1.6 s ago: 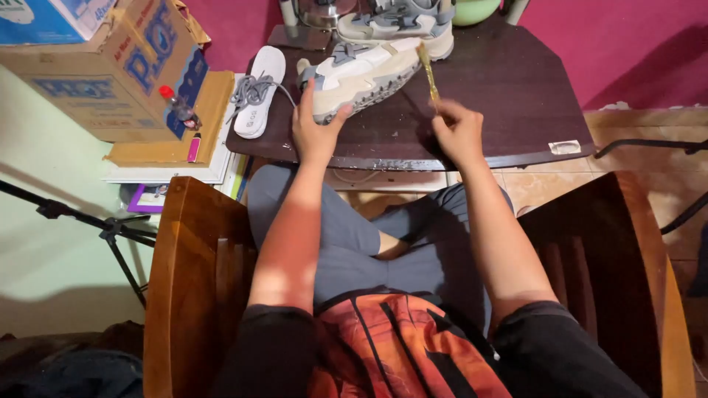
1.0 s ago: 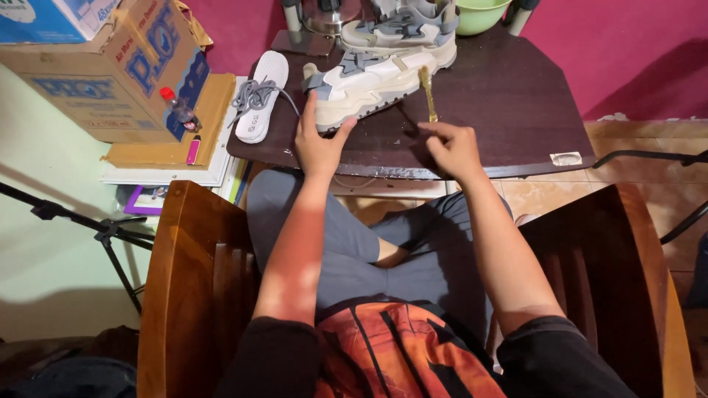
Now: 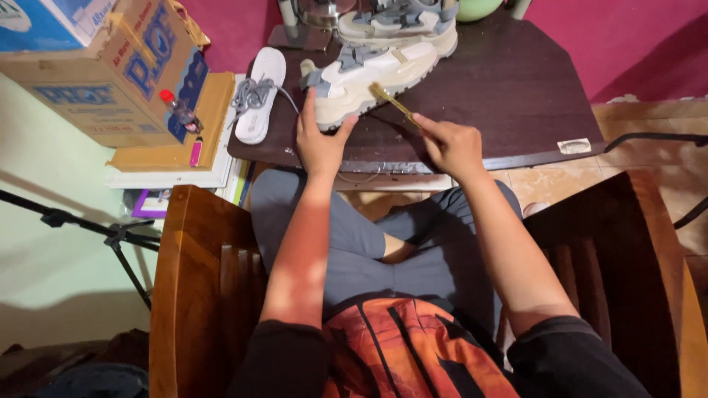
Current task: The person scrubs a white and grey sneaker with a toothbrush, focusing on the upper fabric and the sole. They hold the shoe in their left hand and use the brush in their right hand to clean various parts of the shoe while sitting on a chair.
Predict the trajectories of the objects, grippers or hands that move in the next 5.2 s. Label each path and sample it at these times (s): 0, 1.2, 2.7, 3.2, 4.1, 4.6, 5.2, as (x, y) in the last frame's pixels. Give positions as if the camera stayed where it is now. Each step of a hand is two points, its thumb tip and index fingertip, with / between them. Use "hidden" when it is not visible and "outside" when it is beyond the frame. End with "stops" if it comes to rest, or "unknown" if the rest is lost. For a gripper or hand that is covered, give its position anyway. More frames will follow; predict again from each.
yellow toothbrush: (396, 104) (433, 83) (443, 80) (407, 107) (445, 82) (439, 81) (444, 78)
left hand: (356, 116)/(309, 87) (348, 115)/(318, 89) (343, 116)/(315, 92) (335, 119)/(315, 91) (344, 119)/(317, 94) (349, 121)/(314, 91) (350, 122)/(315, 92)
right hand: (422, 133)/(415, 120) (442, 116)/(440, 98) (450, 115)/(451, 96) (428, 135)/(424, 120) (459, 119)/(452, 98) (456, 121)/(448, 100) (459, 116)/(454, 96)

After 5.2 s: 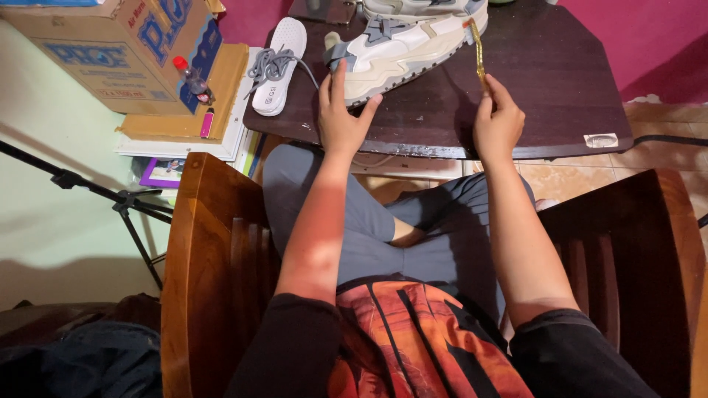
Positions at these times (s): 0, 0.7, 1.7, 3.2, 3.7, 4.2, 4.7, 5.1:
white and grey sneaker: (399, 55) (398, 55) (398, 56) (395, 50) (396, 49) (417, 54) (403, 67) (404, 66)
yellow toothbrush: (479, 55) (451, 70) (478, 56) (459, 55) (447, 62) (504, 43) (463, 58) (432, 78)
left hand: (378, 96)/(345, 62) (378, 96)/(345, 61) (378, 97)/(345, 61) (379, 85)/(344, 55) (379, 81)/(344, 56) (383, 89)/(354, 59) (375, 90)/(348, 66) (375, 92)/(348, 69)
right hand: (490, 96)/(487, 75) (475, 103)/(465, 87) (491, 99)/(487, 76) (480, 93)/(475, 80) (469, 97)/(465, 81) (504, 82)/(508, 62) (477, 95)/(476, 78) (459, 111)/(452, 96)

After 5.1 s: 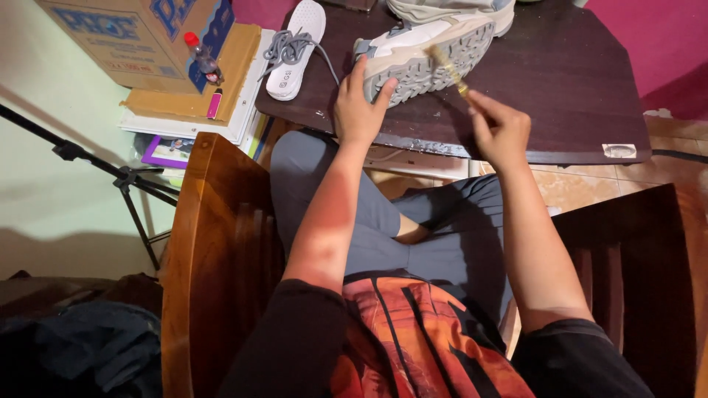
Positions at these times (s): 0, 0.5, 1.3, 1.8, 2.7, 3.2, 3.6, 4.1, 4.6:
yellow toothbrush: (451, 72) (504, 55) (504, 54) (477, 58) (455, 78) (438, 86) (410, 97) (442, 82) (462, 70)
left hand: (392, 82)/(366, 56) (391, 80)/(365, 55) (392, 80)/(365, 54) (396, 83)/(368, 55) (400, 92)/(368, 59) (402, 95)/(383, 58) stops
right hand: (476, 108)/(470, 92) (508, 93)/(508, 75) (508, 94)/(508, 77) (493, 98)/(491, 82) (471, 112)/(470, 98) (458, 122)/(456, 106) (433, 130)/(430, 115) (458, 121)/(454, 106) (483, 105)/(481, 101)

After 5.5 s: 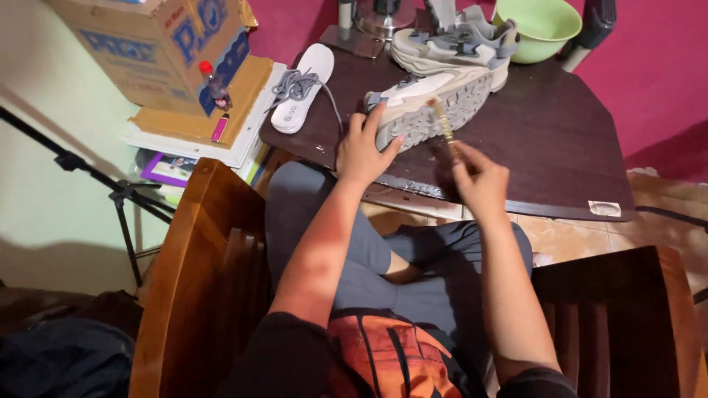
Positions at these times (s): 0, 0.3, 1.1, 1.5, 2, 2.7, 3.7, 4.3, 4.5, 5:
white and grey sneaker: (431, 106) (428, 105) (423, 105) (431, 105) (430, 99) (433, 98) (450, 102) (436, 99) (433, 96) (432, 93)
yellow toothbrush: (445, 126) (417, 140) (423, 133) (429, 130) (431, 116) (433, 118) (516, 88) (523, 91) (499, 97) (504, 98)
left hand: (401, 140)/(383, 104) (401, 141)/(383, 106) (401, 154)/(380, 99) (404, 153)/(382, 99) (392, 125)/(375, 96) (398, 133)/(391, 98) (401, 139)/(418, 129) (403, 137)/(394, 95) (403, 133)/(386, 91) (404, 128)/(384, 86)
right hand: (454, 163)/(450, 144) (433, 177)/(429, 155) (441, 150)/(438, 136) (451, 145)/(447, 137) (454, 133)/(451, 126) (450, 135)/(449, 126) (523, 116)/(520, 109) (524, 125)/(529, 110) (504, 131)/(509, 112) (511, 133)/(513, 114)

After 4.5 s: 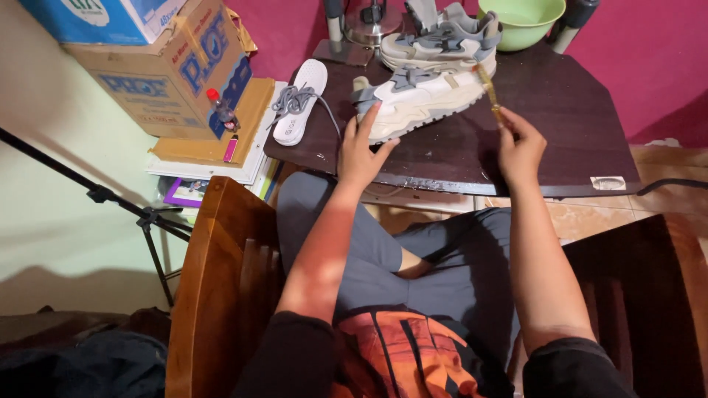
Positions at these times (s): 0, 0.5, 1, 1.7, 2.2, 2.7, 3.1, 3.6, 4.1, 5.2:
yellow toothbrush: (490, 93) (495, 93) (495, 94) (497, 96) (498, 98) (474, 106) (497, 98) (480, 105) (476, 108) (486, 108)
right hand: (500, 125)/(501, 106) (507, 127)/(506, 108) (507, 127)/(506, 109) (508, 130)/(504, 114) (509, 130)/(506, 114) (494, 135)/(489, 119) (508, 133)/(504, 112) (491, 136)/(491, 119) (492, 136)/(486, 124) (499, 138)/(493, 123)

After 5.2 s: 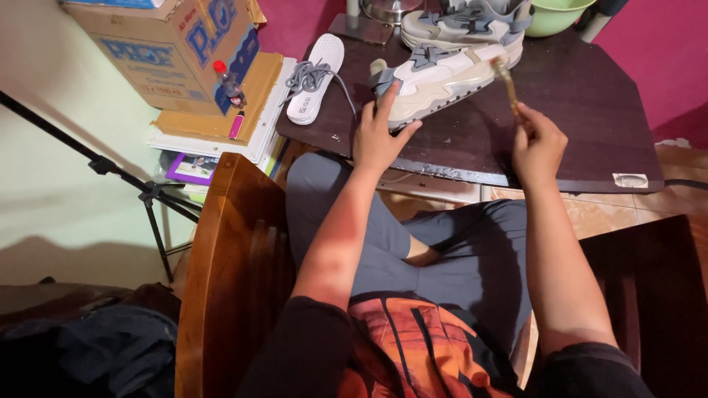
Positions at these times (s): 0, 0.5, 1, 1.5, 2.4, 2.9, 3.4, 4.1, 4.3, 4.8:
white and grey sneaker: (438, 84) (442, 83) (442, 82) (442, 81) (460, 68) (462, 69) (454, 75) stops
yellow toothbrush: (510, 90) (509, 85) (495, 91) (506, 85) (522, 82) (523, 81) (508, 85) (516, 83) (514, 84) (488, 95)
left hand: (419, 124)/(394, 83) (420, 124)/(396, 82) (420, 122)/(396, 80) (421, 121)/(396, 80) (436, 112)/(417, 73) (432, 119)/(415, 77) (426, 123)/(405, 83) (431, 116)/(403, 78) (434, 116)/(405, 79) (430, 123)/(401, 87)
right hand: (521, 122)/(516, 107) (521, 119)/(516, 104) (511, 124)/(505, 111) (516, 119)/(515, 104) (530, 112)/(531, 96) (532, 117)/(534, 99) (521, 120)/(522, 101) (527, 118)/(528, 98) (525, 119)/(526, 99) (509, 124)/(506, 107)

